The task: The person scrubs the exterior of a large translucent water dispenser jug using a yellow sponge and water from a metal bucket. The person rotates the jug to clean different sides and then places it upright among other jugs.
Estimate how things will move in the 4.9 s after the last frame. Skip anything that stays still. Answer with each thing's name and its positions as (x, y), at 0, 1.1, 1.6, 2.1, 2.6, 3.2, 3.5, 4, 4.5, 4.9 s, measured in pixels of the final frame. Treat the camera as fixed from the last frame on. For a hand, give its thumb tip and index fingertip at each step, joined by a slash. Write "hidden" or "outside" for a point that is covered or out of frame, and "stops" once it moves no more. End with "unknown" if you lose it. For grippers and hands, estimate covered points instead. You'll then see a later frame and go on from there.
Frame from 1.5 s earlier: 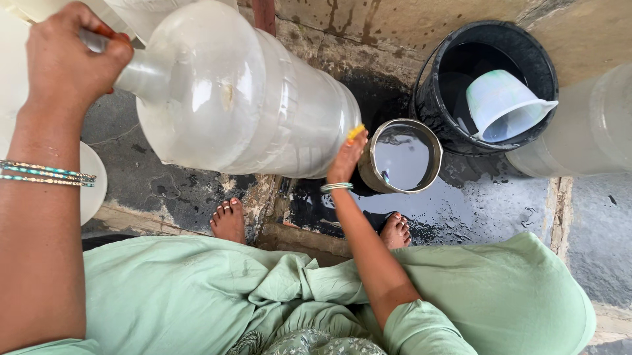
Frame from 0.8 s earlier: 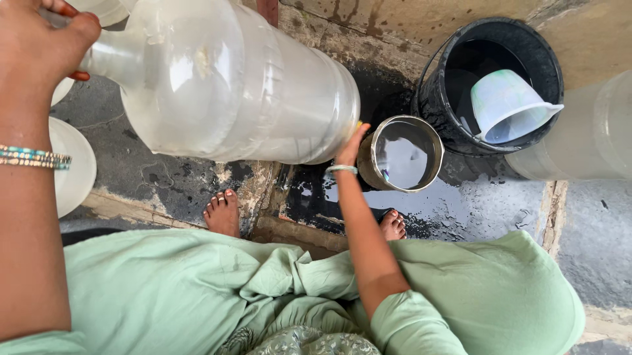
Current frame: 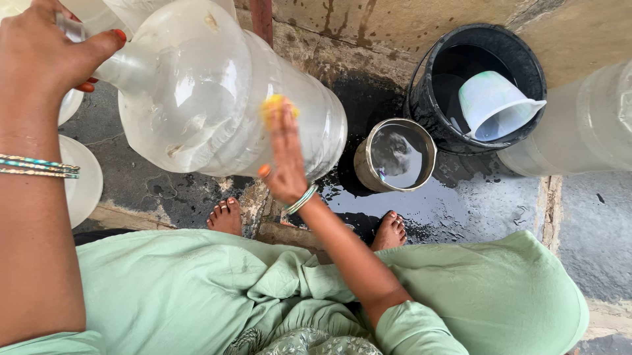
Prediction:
yellow sponge: (276, 108) (287, 77) (263, 88) (289, 71) (277, 76) (268, 70) (245, 130) (304, 108) (339, 107) (337, 127)
left hand: (118, 38)/(73, 17) (155, 44)/(125, 31) (167, 37)/(137, 21) (160, 32)/(137, 20) (151, 26)/(130, 20) (131, 32)/(119, 26) (127, 34)/(116, 27) (110, 40)/(108, 30) (104, 45)/(97, 38) (108, 49)/(104, 44)
right hand: (271, 163)/(284, 116) (281, 132)/(290, 71) (230, 154)/(266, 84) (262, 111)/(294, 76) (255, 120)/(284, 72) (234, 122)/(276, 75) (225, 184)/(261, 128) (288, 138)/(312, 109) (328, 123)/(344, 106) (318, 140)/(339, 126)

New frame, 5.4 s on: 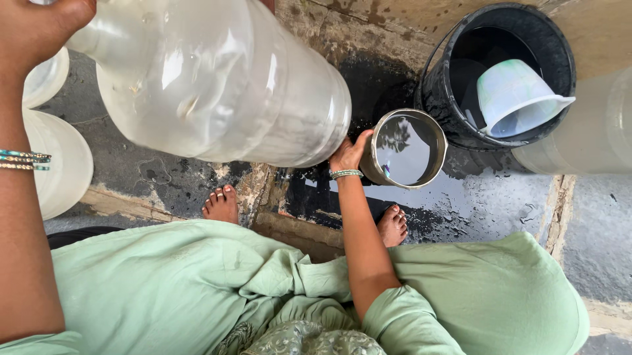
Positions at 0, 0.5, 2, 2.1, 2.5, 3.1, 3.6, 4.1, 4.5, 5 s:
large translucent water jug: (217, 84) (216, 77) (223, 78) (222, 76) (222, 88) (210, 95) (205, 96) (206, 87) (206, 100) (219, 87)
yellow sponge: (313, 113) (272, 109) (332, 111) (308, 107) (258, 23) (221, 18) (218, 121) (252, 121) (241, 47) (204, 124)
left hand: (77, 16)/(74, 7) (69, 12)/outside (96, 2)/outside (99, 0)/outside (110, 12)/outside (120, 2)/outside outside outside (153, 1)/outside outside
right hand: (373, 133)/(335, 124) (265, 159)/(286, 119) (306, 131)/(332, 102) (295, 140)/(319, 102) (280, 40)/(270, 15) (210, 66)/(239, 17) (195, 182)/(232, 117) (251, 129)/(255, 126) (247, 70)/(250, 42) (196, 174)/(207, 117)

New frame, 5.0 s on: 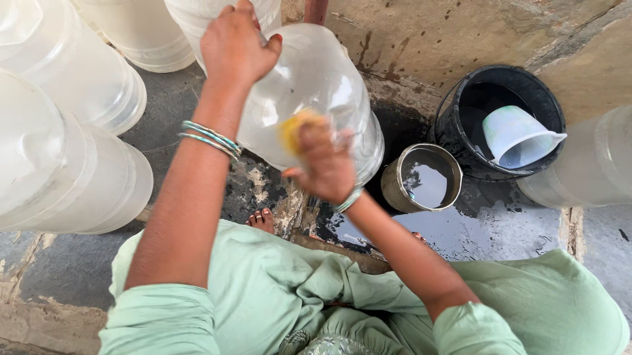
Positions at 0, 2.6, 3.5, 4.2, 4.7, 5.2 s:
large translucent water jug: (311, 104) (305, 103) (308, 97) (308, 103) (298, 109) (298, 111)
yellow sponge: (299, 129) (394, 132) (344, 143) (358, 117) (368, 144) (368, 135)
left hand: (276, 40)/(254, 26) (266, 45)/(254, 37) (248, 49)/(242, 41) (236, 57)/(233, 51) (221, 58)/(218, 55) (223, 61)/(218, 54)
right hand: (286, 170)/(304, 124) (397, 134)/(400, 130) (321, 166)/(344, 144) (353, 155)/(365, 124) (345, 163)/(368, 147) (396, 156)/(370, 153)

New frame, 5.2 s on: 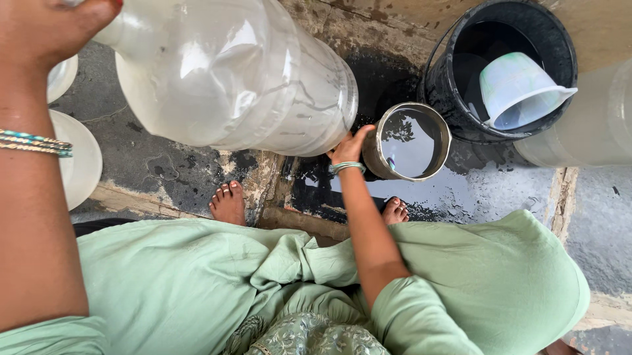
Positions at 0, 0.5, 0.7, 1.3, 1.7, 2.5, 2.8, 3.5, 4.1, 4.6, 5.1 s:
large translucent water jug: (233, 77) (223, 70) (228, 70) (221, 79) (227, 74) (225, 80) (227, 78) (218, 94) (207, 103) (207, 95) (208, 75)
yellow sponge: (334, 104) (337, 92) (324, 148) (339, 91) (337, 102) (344, 100) (309, 81) (205, 105) (178, 112) (180, 108) (204, 115)
left hand: (106, 8)/outside (103, 16)/(99, 11) (101, 17)/(97, 10) (102, 17)/(96, 10) (92, 12)/(89, 10) outside outside outside outside outside (189, 3)/outside
right hand: (374, 126)/(348, 120) (321, 117)/(341, 97) (361, 131)/(332, 120) (343, 94)/(336, 88) (312, 125)/(340, 102) (345, 111)/(350, 90) (297, 141)/(311, 83) (184, 195)/(190, 106) (138, 202)/(154, 118) (129, 201)/(151, 103) (164, 194)/(174, 118)

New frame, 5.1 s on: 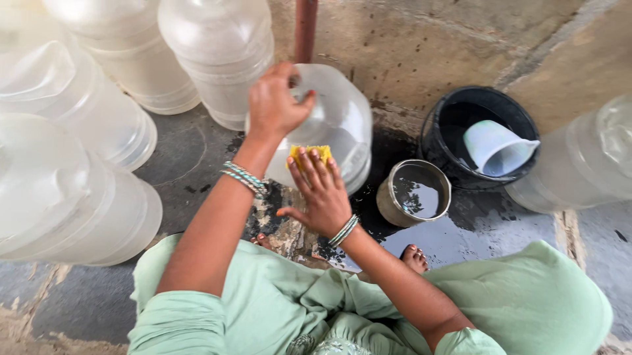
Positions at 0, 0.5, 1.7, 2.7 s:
large translucent water jug: (316, 130) (318, 140) (316, 141) (308, 155)
yellow sponge: (310, 155) (352, 143) (302, 179) (369, 146)
left hand: (311, 92)/(296, 81) (283, 77)/(270, 76) (316, 88)/(305, 88) (261, 97)/(247, 98)
right hand: (277, 212)/(292, 158) (328, 177)/(351, 142) (285, 232)/(290, 183) (371, 156)/(368, 137)

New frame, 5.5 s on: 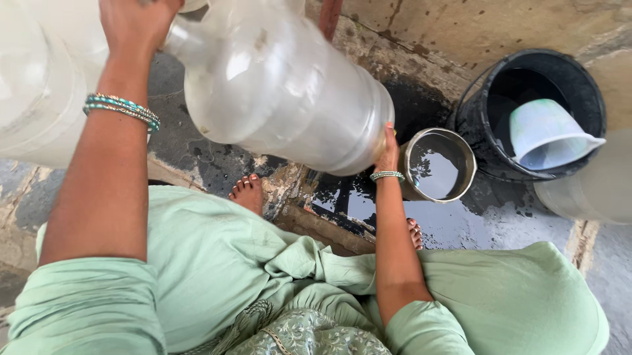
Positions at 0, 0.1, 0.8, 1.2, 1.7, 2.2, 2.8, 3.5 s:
large translucent water jug: (286, 94) (288, 102) (249, 117) (252, 110) (266, 94) (260, 100) (261, 107) (260, 110)
yellow sponge: (379, 144) (399, 131) (336, 141) (327, 81) hidden hidden hidden hidden
left hand: (176, 3)/outside (177, 28)/(161, 35) (312, 94)/(310, 75) (312, 98)/(315, 78) (317, 88)/(326, 74) (317, 86)/(324, 74) (317, 91)/(324, 78) (315, 94)/(321, 81)
right hand: (389, 126)/(385, 128) (387, 124)/(393, 133) (308, 160)/(334, 135) (336, 76)/(321, 80) (363, 129)/(334, 124) (355, 122)/(327, 123) (365, 120)/(331, 121) (370, 126)/(337, 130)

